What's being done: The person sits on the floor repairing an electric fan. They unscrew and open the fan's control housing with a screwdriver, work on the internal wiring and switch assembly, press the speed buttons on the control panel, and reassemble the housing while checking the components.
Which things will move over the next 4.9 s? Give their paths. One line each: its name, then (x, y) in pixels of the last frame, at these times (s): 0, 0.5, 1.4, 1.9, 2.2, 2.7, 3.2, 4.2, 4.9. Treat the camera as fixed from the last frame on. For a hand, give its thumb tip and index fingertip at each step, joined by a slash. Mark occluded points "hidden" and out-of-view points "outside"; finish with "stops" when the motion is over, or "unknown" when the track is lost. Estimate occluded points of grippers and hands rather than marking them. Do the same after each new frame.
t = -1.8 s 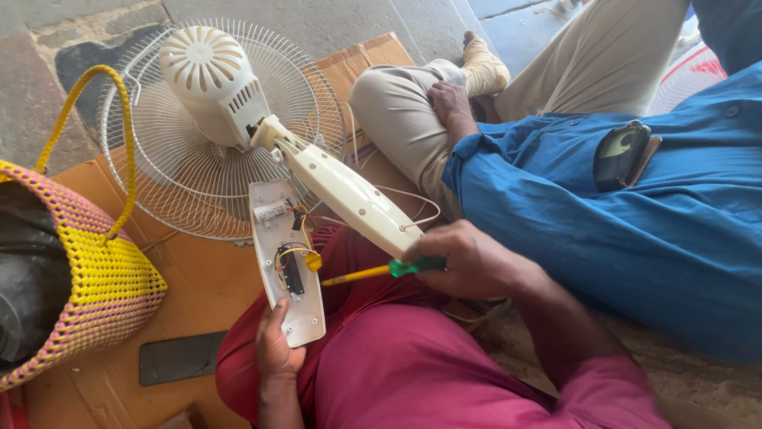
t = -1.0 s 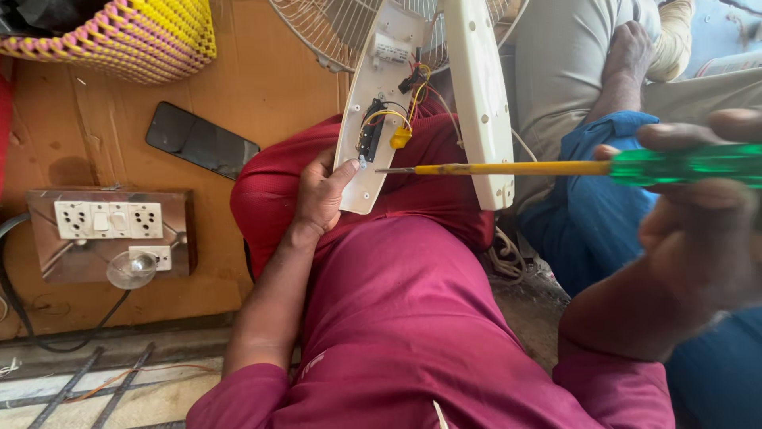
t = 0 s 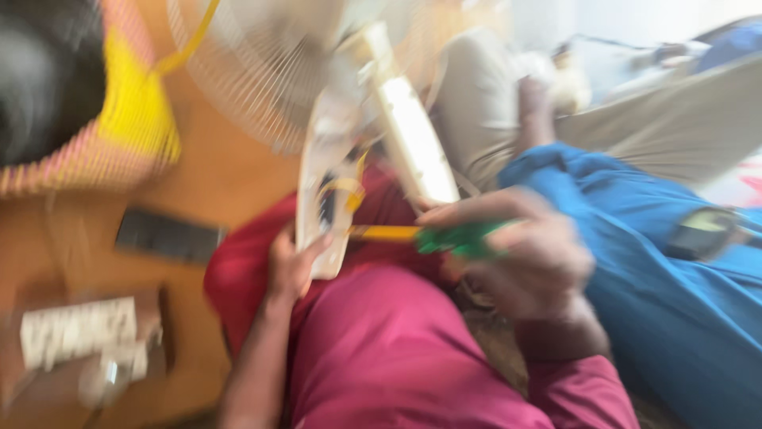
green-handled screwdriver with yellow shaft: (411, 235) (391, 260) (415, 301) (392, 222) (469, 182) (460, 141) (439, 148) (409, 134) (398, 143)
right hand: (471, 271)/(482, 238) (464, 316)/(427, 321) (439, 358)/(425, 339) (447, 241)/(433, 204) (515, 190)/(538, 141) (496, 144)/(577, 84) (476, 156)/(544, 91) (538, 124)/(508, 98) (525, 50)/(506, 22)

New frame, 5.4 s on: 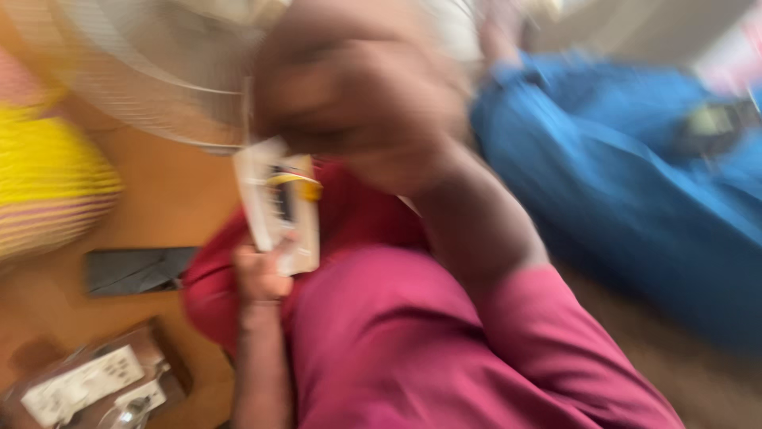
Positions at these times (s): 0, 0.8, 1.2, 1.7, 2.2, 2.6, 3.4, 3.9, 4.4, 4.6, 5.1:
green-handled screwdriver with yellow shaft: hidden hidden (338, 127) (320, 137) (411, 97) (295, 222) (366, 242) stops
cream fan control panel with buttons and wiring: (276, 197) (270, 223) (267, 187) (269, 187) (253, 185) (249, 192) (271, 190) (299, 177) (307, 177) (308, 176) (312, 183)
left hand: (295, 230)/(278, 206) (288, 223)/(274, 203) (281, 222)/(271, 199) (257, 207)/(266, 186) (225, 216)/(266, 190) (206, 241)/(272, 208) (300, 249)/(278, 204) (334, 246)/(294, 213) (336, 218)/(302, 190) (348, 226)/(310, 192) (344, 236)/(314, 203)
right hand: (359, 26)/(316, 0) (260, 91)/(215, 103) (344, 66)/(300, 58) (324, 89)/(270, 111) (511, 63)/(432, 26) (346, 236)/(319, 239) (302, 208)/(297, 198) (331, 200)/(314, 184) (308, 184)/(298, 161) (309, 191)/(297, 172) (316, 151)/(293, 158)

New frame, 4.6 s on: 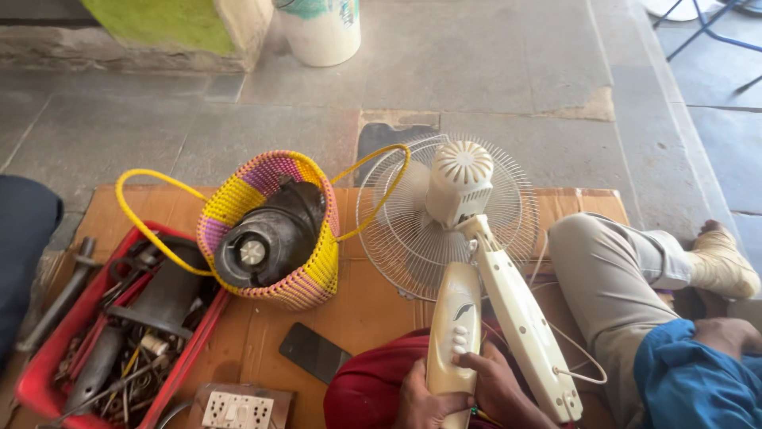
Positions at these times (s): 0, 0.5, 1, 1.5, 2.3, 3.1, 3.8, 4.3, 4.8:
cream fan control panel with buttons and wiring: (456, 338) (458, 344) (456, 345) (456, 341) (457, 340) (455, 342) (431, 326) (431, 330) (431, 334)
left hand: (473, 396)/(452, 352) (467, 403)/(452, 363) (461, 417)/(447, 371) (466, 413)/(446, 370) (470, 415)/(449, 372) (465, 418)/(444, 373) (413, 383)/(426, 350) (391, 356)/(434, 365) (397, 353)/(439, 365)
right hand: (453, 349)/(449, 332) (471, 320)/(452, 319) (438, 365)/(447, 333) (456, 334)/(450, 326) (462, 340)/(452, 331) (460, 346)/(452, 337) (453, 351)/(443, 335) (440, 348)/(434, 343) (438, 347)/(431, 342)

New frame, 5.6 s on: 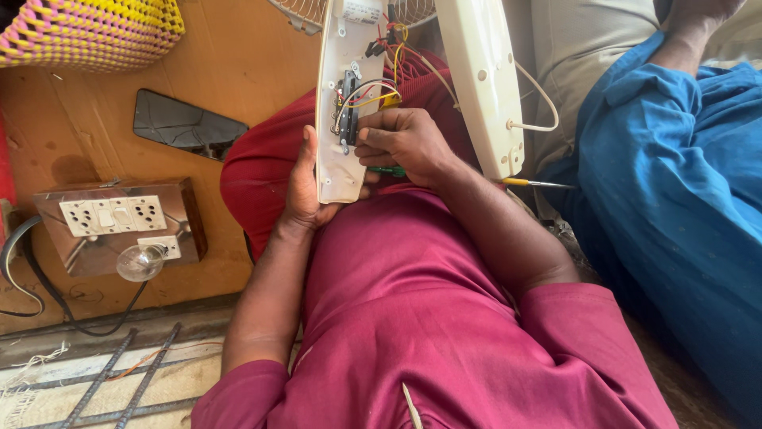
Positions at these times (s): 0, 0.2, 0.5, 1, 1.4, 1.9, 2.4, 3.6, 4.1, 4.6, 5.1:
green-handled screwdriver with yellow shaft: (401, 173) (401, 173) (413, 171) (461, 181) (444, 166) (533, 180) (420, 187) (350, 270) (297, 300) (284, 327) (332, 290)
left hand: (299, 120)/(364, 123) (299, 122)/(365, 127) (296, 124)/(363, 123) (327, 134)/(364, 128) (330, 136)/(360, 134) (335, 138)/(360, 135) (340, 141)/(359, 134) stops
right hand: (363, 129)/(355, 128) (362, 131)/(354, 128) (396, 163)/(393, 151) (405, 174)/(399, 163) (448, 186)/(435, 160) (616, 191)/(640, 144) (515, 154)/(589, 93) (694, 337)/(579, 284) (592, 397)/(511, 354) (615, 384)/(549, 339) (746, 284)/(690, 210)

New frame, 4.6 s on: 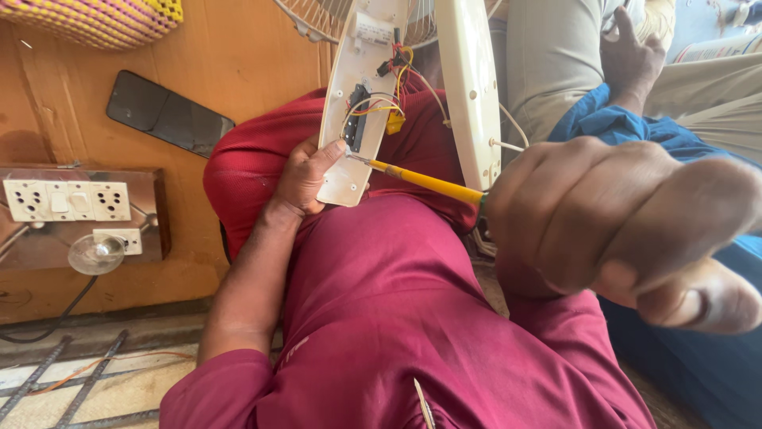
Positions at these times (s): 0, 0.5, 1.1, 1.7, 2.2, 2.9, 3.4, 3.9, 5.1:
green-handled screwdriver with yellow shaft: (474, 197) (495, 178) (623, 223) (417, 182) stops
cream fan control panel with buttons and wiring: (361, 102) (362, 95) (360, 96) (381, 92) (390, 101) (392, 90) stops
left hand: (344, 141)/(355, 134) (342, 141)/(356, 137) (319, 120)/(364, 126) (375, 178)/(357, 119) (397, 191)/(355, 119) (396, 190)/(369, 136) (398, 188)/(371, 134) stops
right hand: (673, 303)/(620, 267) (740, 241)/(709, 174) (748, 226)/outside (419, 131)/(404, 121) (401, 134)/(399, 105) (384, 140)/(399, 109) (394, 127)/(394, 104) (412, 110)/(386, 104) (412, 103)/(383, 98)

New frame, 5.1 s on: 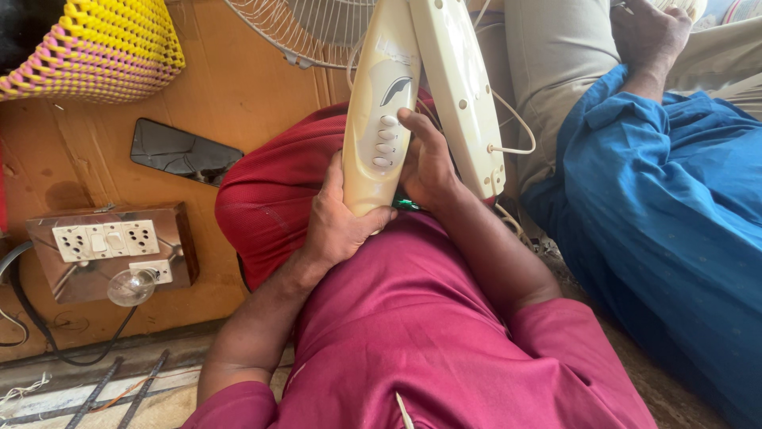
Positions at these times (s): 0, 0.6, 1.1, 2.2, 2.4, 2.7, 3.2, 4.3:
cream fan control panel with buttons and wiring: (382, 107) (379, 110) (335, 114) (336, 122) (338, 123) (340, 123) stops
left hand: (394, 209)/(363, 151) (391, 201)/(335, 138) (321, 180)/(335, 136) (292, 159)/(338, 138) (294, 161)/(338, 139) (298, 163)/(333, 134) (313, 168)/(334, 130) (312, 166)/(332, 128)
right hand: (401, 117)/(375, 114) (415, 124)/(384, 120) (377, 154)/(368, 137) (330, 151)/(344, 139) (335, 152)/(346, 140) (336, 150)/(346, 138) (345, 136)/(344, 135) (343, 133)/(343, 135)

